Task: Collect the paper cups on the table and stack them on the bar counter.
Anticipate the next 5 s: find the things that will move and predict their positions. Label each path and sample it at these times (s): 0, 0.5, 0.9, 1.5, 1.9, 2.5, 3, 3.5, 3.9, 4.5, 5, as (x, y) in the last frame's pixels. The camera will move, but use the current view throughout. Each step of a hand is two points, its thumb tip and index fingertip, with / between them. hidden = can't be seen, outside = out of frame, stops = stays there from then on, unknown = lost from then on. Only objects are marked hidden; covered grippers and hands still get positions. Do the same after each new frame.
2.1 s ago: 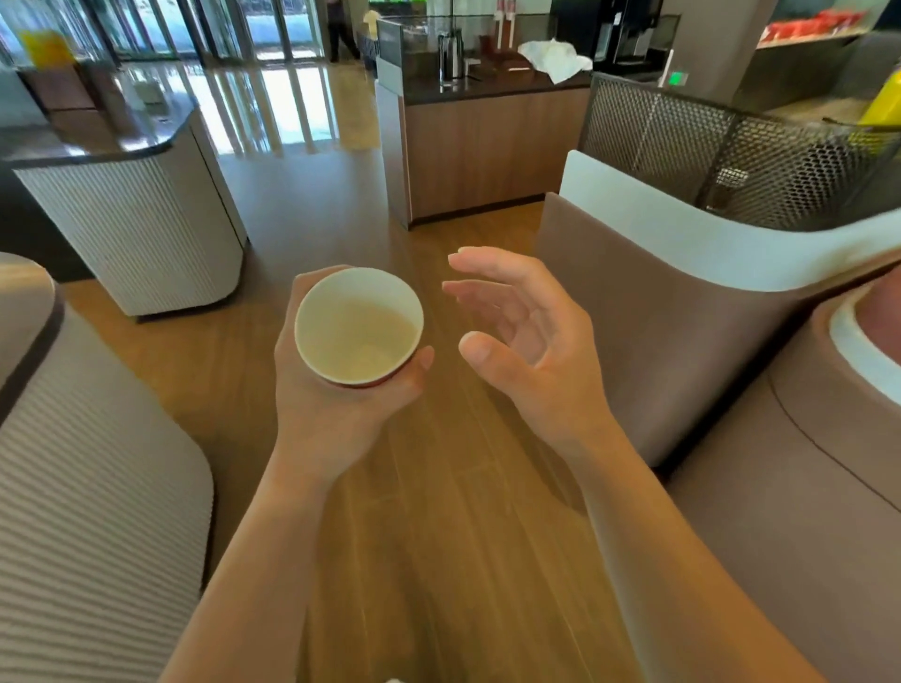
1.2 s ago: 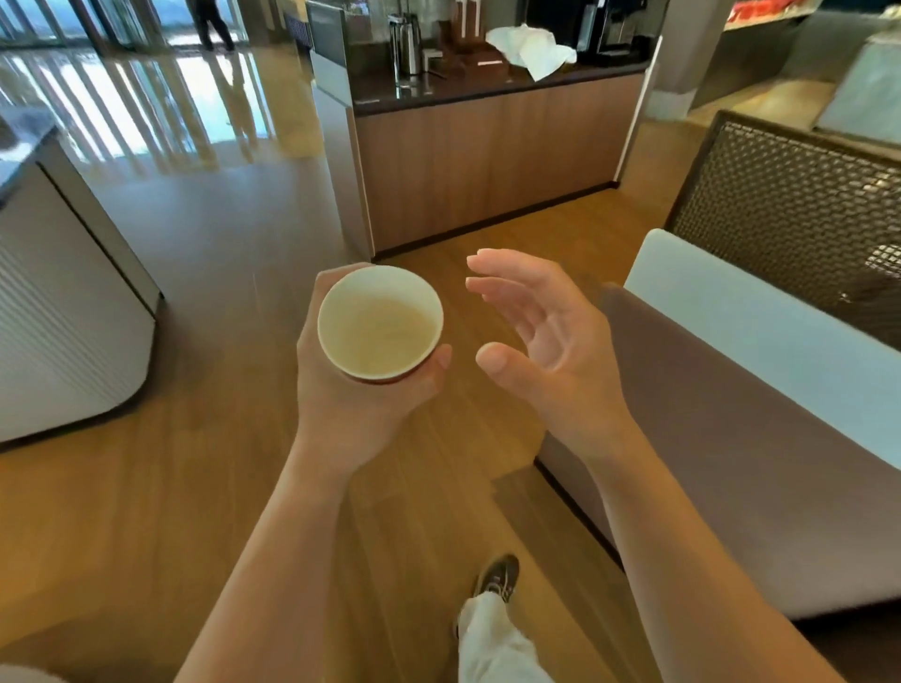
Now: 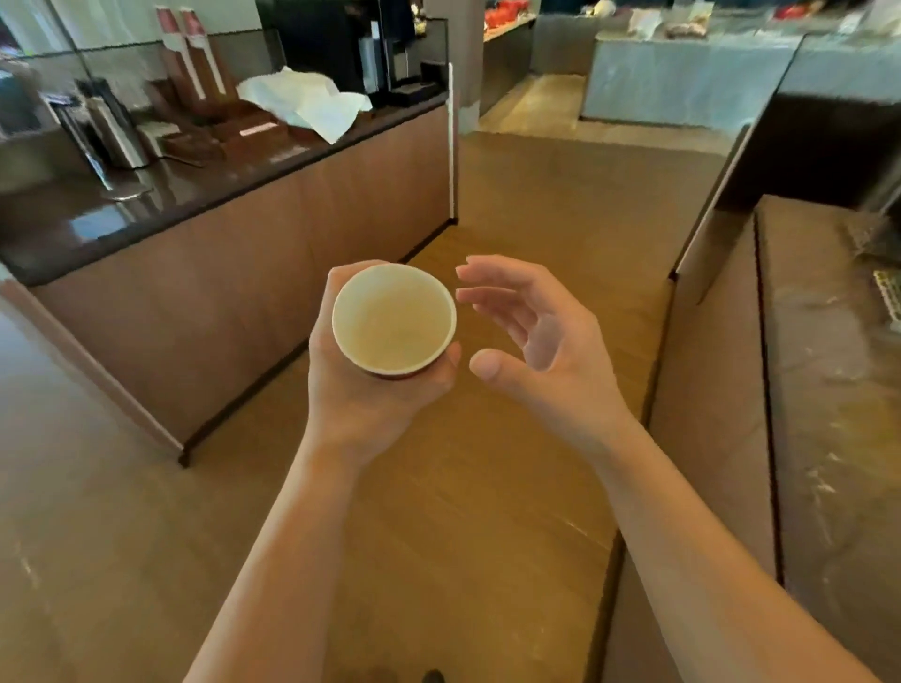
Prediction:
red paper cup: (394, 323) (632, 240) (888, 248) outside outside outside outside outside stops
left hand: (460, 345)/(391, 268) (667, 267)/(648, 210) outside outside outside outside outside outside outside outside outside
right hand: (469, 334)/(468, 264) (687, 226)/(699, 210) outside outside outside outside outside outside outside outside outside

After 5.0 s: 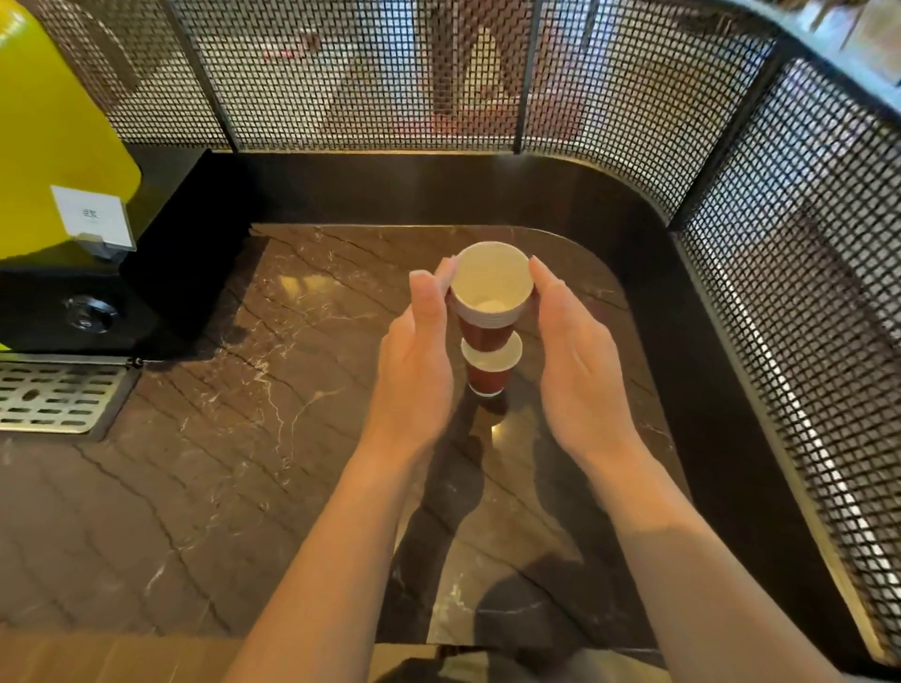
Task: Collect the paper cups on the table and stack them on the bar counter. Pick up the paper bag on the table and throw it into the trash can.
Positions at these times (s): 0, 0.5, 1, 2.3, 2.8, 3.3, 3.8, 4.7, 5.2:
stack of red paper cups: (491, 293) (499, 306) (385, 355) (385, 355) (385, 355) hidden hidden hidden hidden
left hand: (440, 277)/(465, 241) (461, 290)/(472, 257) (454, 283)/(465, 257) (321, 328)/(328, 290) outside/(662, 462) unknown
right hand: (539, 293)/(521, 253) (546, 302)/(528, 273) (570, 296)/(552, 261) (430, 327)/(440, 287) outside/(849, 483) unknown

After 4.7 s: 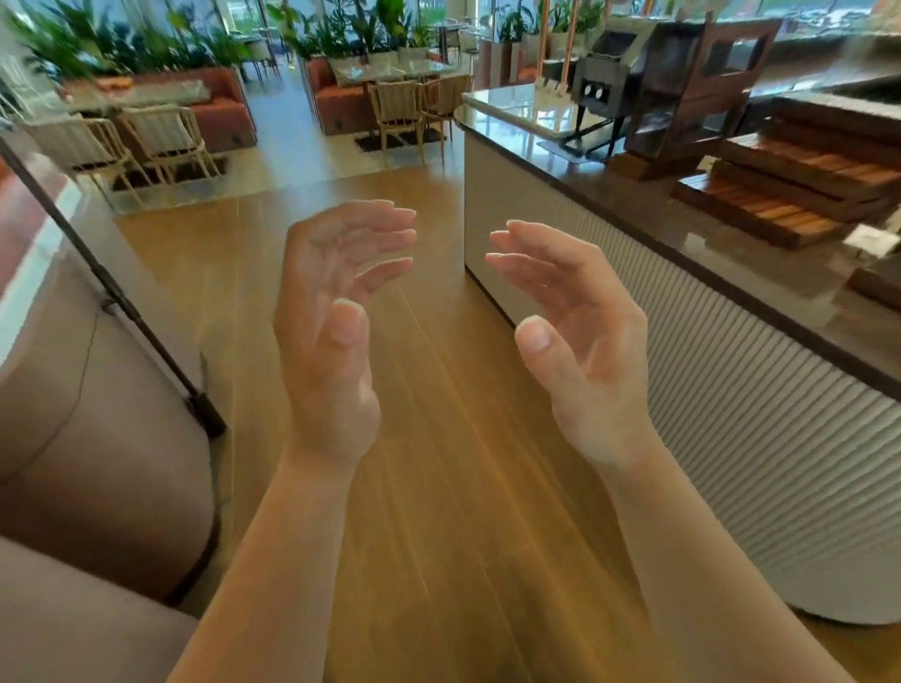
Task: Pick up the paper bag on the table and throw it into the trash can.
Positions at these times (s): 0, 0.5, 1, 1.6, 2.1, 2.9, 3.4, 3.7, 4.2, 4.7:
left hand: (361, 268)/(380, 212) (364, 107)/(363, 101) (308, 55)/(312, 51) (308, 22)/(304, 27) (262, 36)/(258, 39) (245, 24)/(241, 26) (233, 27)/(229, 30) (213, 19)/(209, 21) (218, 23)/(215, 25) (214, 13)/(210, 15)
right hand: (526, 291)/(520, 232) (424, 127)/(424, 118) (346, 60)/(348, 58) (334, 35)/(328, 34) (283, 41)/(279, 41) (259, 28)/(257, 29) (245, 30)/(243, 30) (226, 21)/(224, 21) (227, 26)/(227, 25) (222, 17)/(221, 17)

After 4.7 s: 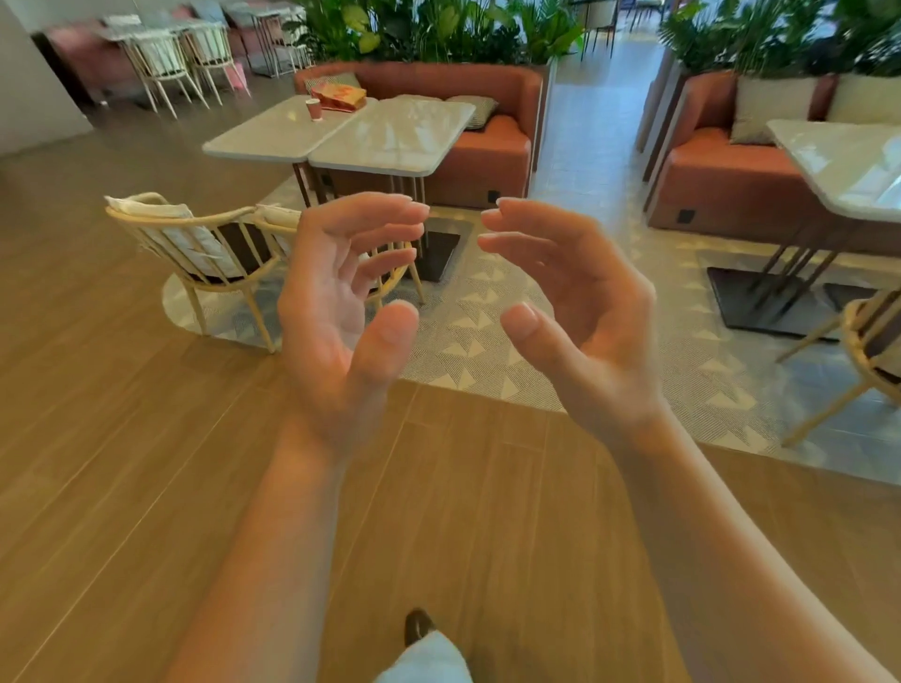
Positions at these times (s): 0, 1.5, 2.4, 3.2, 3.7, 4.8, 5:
left hand: (410, 262)/(401, 211) outside outside outside outside (349, 94)/(340, 101) (353, 95)/(346, 96)
right hand: (511, 275)/(510, 208) outside outside outside outside (351, 83)/(343, 86) (353, 89)/(344, 86)

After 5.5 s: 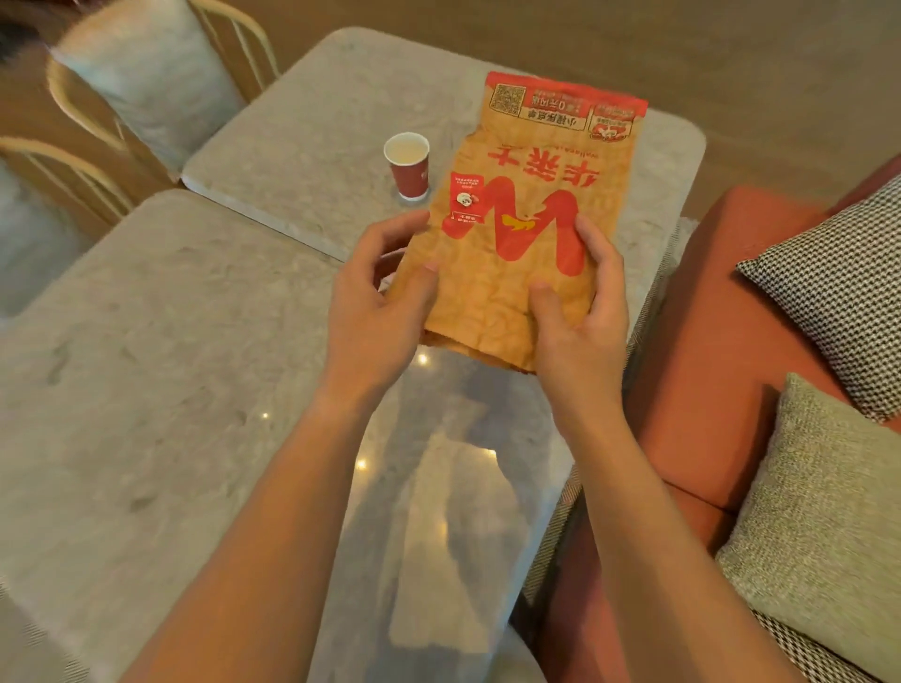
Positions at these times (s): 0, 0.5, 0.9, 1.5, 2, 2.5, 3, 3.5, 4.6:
brown paper bag with red print: (521, 225) outside hidden hidden hidden hidden hidden hidden hidden
right hand: (539, 280)/(577, 223) outside unknown

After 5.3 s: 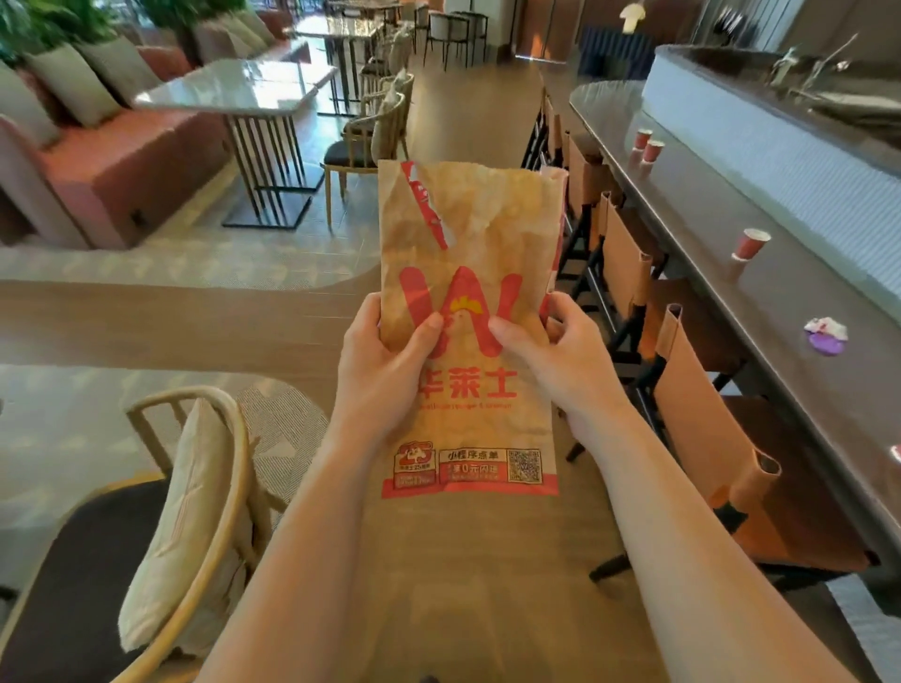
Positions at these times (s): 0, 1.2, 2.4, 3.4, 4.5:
brown paper bag with red print: (469, 331) (464, 98) (469, 33) (462, 16) outside
left hand: (438, 315)/(424, 306) (453, 89)/(449, 84) (463, 28)/(459, 25) (457, 11)/(456, 8) outside
right hand: (486, 317)/(511, 297) (470, 97)/(477, 93) (470, 33)/(475, 30) (462, 17)/(466, 16) outside

